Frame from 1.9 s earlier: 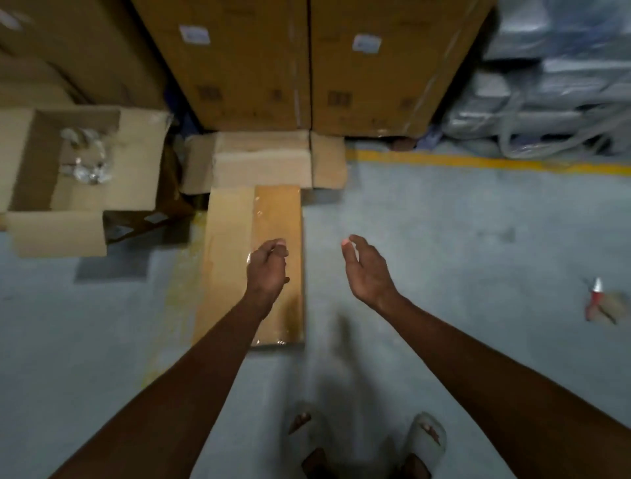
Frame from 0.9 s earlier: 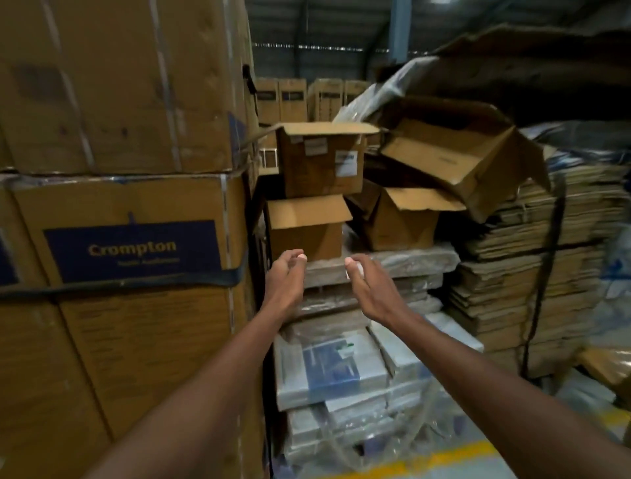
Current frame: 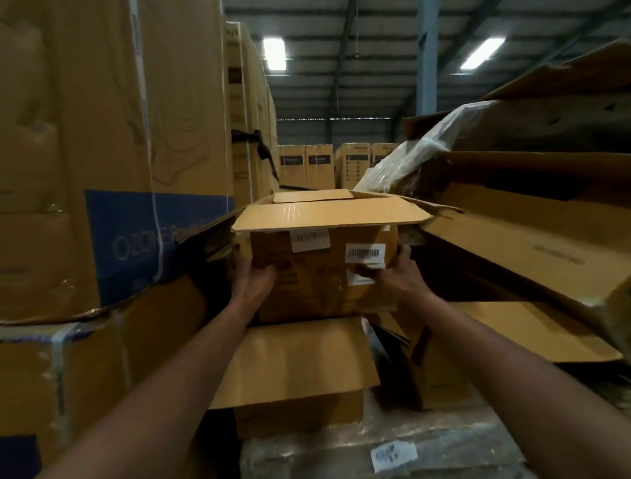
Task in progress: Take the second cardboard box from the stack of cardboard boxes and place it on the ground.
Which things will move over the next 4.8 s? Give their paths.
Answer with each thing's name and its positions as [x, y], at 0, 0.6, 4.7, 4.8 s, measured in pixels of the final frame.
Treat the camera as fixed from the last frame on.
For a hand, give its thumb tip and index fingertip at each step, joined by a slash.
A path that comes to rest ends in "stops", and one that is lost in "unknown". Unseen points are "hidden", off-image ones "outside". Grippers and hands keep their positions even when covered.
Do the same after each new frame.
left hand: [284, 256]/[248, 244] [274, 271]/[277, 262] unknown
right hand: [352, 264]/[389, 244] [371, 280]/[379, 255] unknown

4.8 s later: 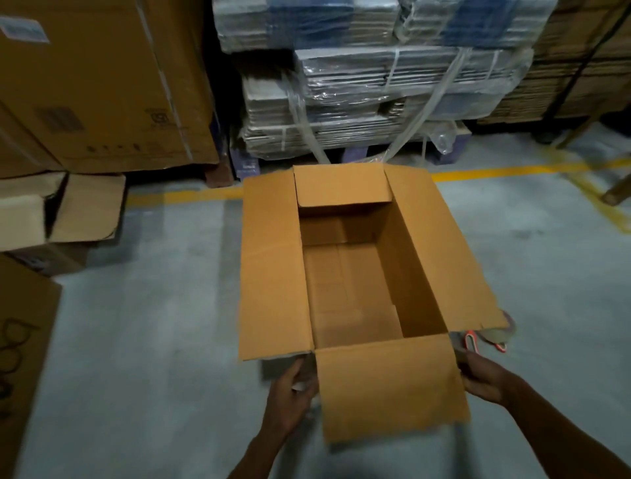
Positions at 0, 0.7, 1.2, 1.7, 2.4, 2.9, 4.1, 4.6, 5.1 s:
brown Flipkart cardboard box: [360, 288] [373, 275] [378, 249] [362, 249] [367, 246] [364, 248] [373, 241] [368, 243] [385, 247]
left hand: [317, 383]/[304, 357] [339, 370]/[334, 371] [379, 328]/[357, 316] [358, 352]/[358, 331] [322, 312]/[293, 291] [248, 320]/[234, 322] [384, 324]/[369, 307] [363, 318]/[325, 302] [405, 299]/[381, 277]
right hand: [444, 354]/[434, 357] [460, 367]/[457, 367] [414, 333]/[411, 313] [391, 344]/[381, 331] [388, 339]/[390, 305] [463, 285]/[486, 283] [446, 285]/[444, 258] [381, 332]/[382, 310] [419, 331]/[409, 311]

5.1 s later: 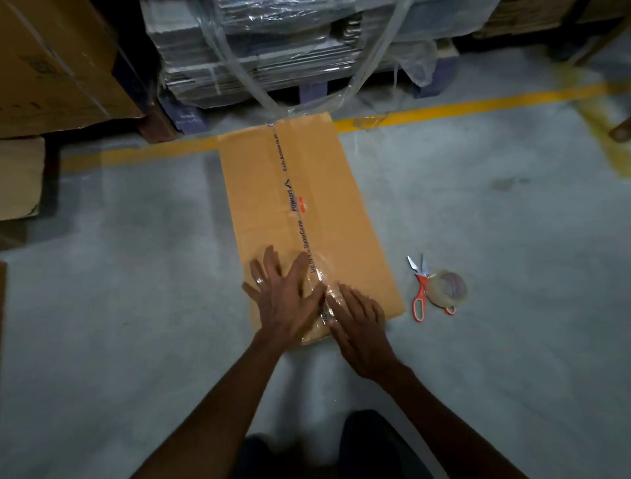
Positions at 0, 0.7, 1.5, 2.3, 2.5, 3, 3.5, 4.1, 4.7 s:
brown Flipkart cardboard box: [306, 225] [314, 253] [315, 281] stops
roll of clear tape: [447, 288] [447, 286] [337, 257] [307, 270] [311, 282] [309, 254] [276, 196] [291, 207] [286, 206]
left hand: [324, 284]/[303, 258] [341, 311]/[295, 284] [339, 276]/[330, 232] [275, 248]/[278, 251] [276, 264]/[279, 266] [281, 229]/[283, 232] [247, 165]/[250, 170] [247, 159]/[248, 163] [249, 170]/[251, 176]
right hand: [333, 319]/[330, 294] [441, 297]/[443, 292] [349, 266]/[344, 263] [294, 308]/[312, 281] [295, 325]/[319, 295] [303, 287]/[320, 264] [268, 219]/[283, 187] [275, 224]/[291, 204] [266, 219]/[280, 188]

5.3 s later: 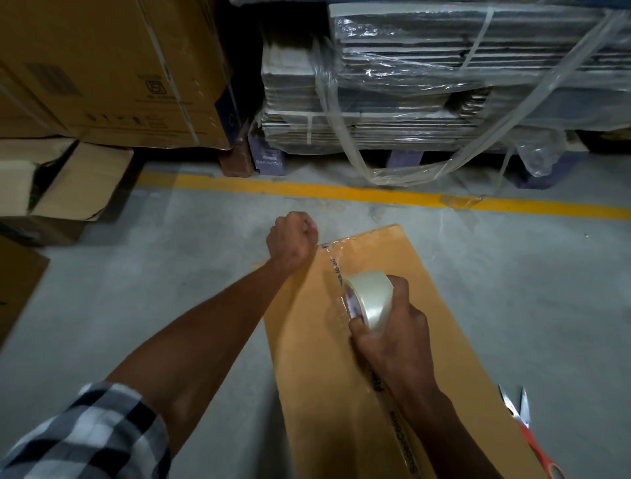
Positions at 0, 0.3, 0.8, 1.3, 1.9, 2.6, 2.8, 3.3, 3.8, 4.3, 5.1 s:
brown Flipkart cardboard box: [380, 365] [387, 384] [392, 399] [394, 417] [397, 435] [403, 456] [400, 451] [403, 453] [403, 476] outside outside
roll of clear tape: [369, 300] [370, 307] [394, 377] [395, 380] [418, 451] outside [420, 476] outside outside outside outside
left hand: [313, 231]/[314, 231] [324, 256]/[336, 243] [331, 289]/[354, 253] [348, 342]/[363, 289] [342, 347]/[359, 295] [370, 415]/[401, 354] [370, 417]/[398, 359] outside/[404, 386] outside/[408, 413] outside outside
right hand: [349, 306]/[385, 276] [350, 330]/[388, 283] [385, 394]/[399, 330] [377, 403]/[417, 336] [402, 457]/[408, 392] outside/[405, 424] [398, 477]/[398, 402] outside/[458, 456] outside outside outside

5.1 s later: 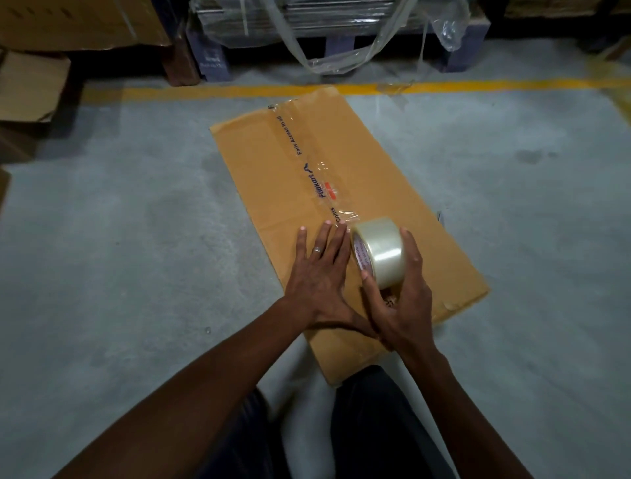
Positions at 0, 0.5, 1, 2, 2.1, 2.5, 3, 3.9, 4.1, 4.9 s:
brown Flipkart cardboard box: [340, 222] [309, 179] [307, 178] [306, 182] [306, 183] [309, 180] [311, 178] [306, 173] stops
roll of clear tape: [378, 253] [336, 200] [348, 217] [380, 292] [378, 294] [376, 296] [379, 302] [322, 293] [322, 305] [325, 308]
orange-handled scissors: [440, 218] [440, 218] [440, 218] [440, 218] [440, 218] [440, 218] [440, 218] [440, 218] [440, 218] [441, 240]
left hand: [380, 327]/[347, 226] [335, 262]/[316, 180] [328, 258]/[316, 173] [328, 257]/[323, 180] [330, 256]/[324, 182] [367, 300]/[380, 248] [350, 294]/[359, 225] [321, 296]/[314, 264] [324, 292]/[323, 274] [321, 291]/[327, 280]
right hand: [367, 274]/[407, 230] [324, 214]/[362, 172] [334, 229]/[369, 176] [368, 299]/[365, 270] [365, 300]/[365, 268] [361, 299]/[372, 271] [384, 285]/[378, 267] [325, 279]/[334, 269] [324, 280]/[334, 278] [435, 271]/[458, 270]

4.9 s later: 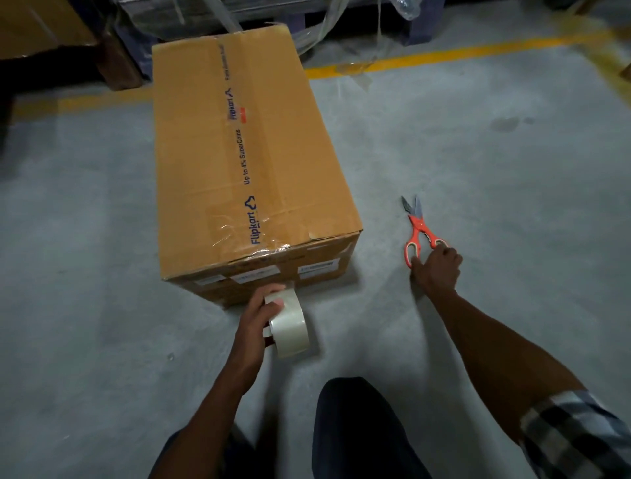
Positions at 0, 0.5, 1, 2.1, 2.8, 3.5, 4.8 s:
roll of clear tape: [287, 322] [288, 336] [289, 340] [285, 373] [257, 373] [248, 332] [289, 227]
orange-handled scissors: [419, 225] [420, 294] [331, 276] [337, 298] [323, 329] stops
left hand: [279, 304]/[288, 288] [284, 312]/[295, 299] [281, 317]/[296, 304] [284, 333]/[298, 332] [250, 340]/[263, 334] [225, 307]/[240, 297] [146, 276]/[157, 284]
right hand: [416, 260]/[441, 256] [429, 333]/[419, 319] [357, 293]/[361, 290] [352, 318]/[374, 296] [291, 259]/[271, 268] [242, 372]/[250, 330] [305, 242]/[285, 212]

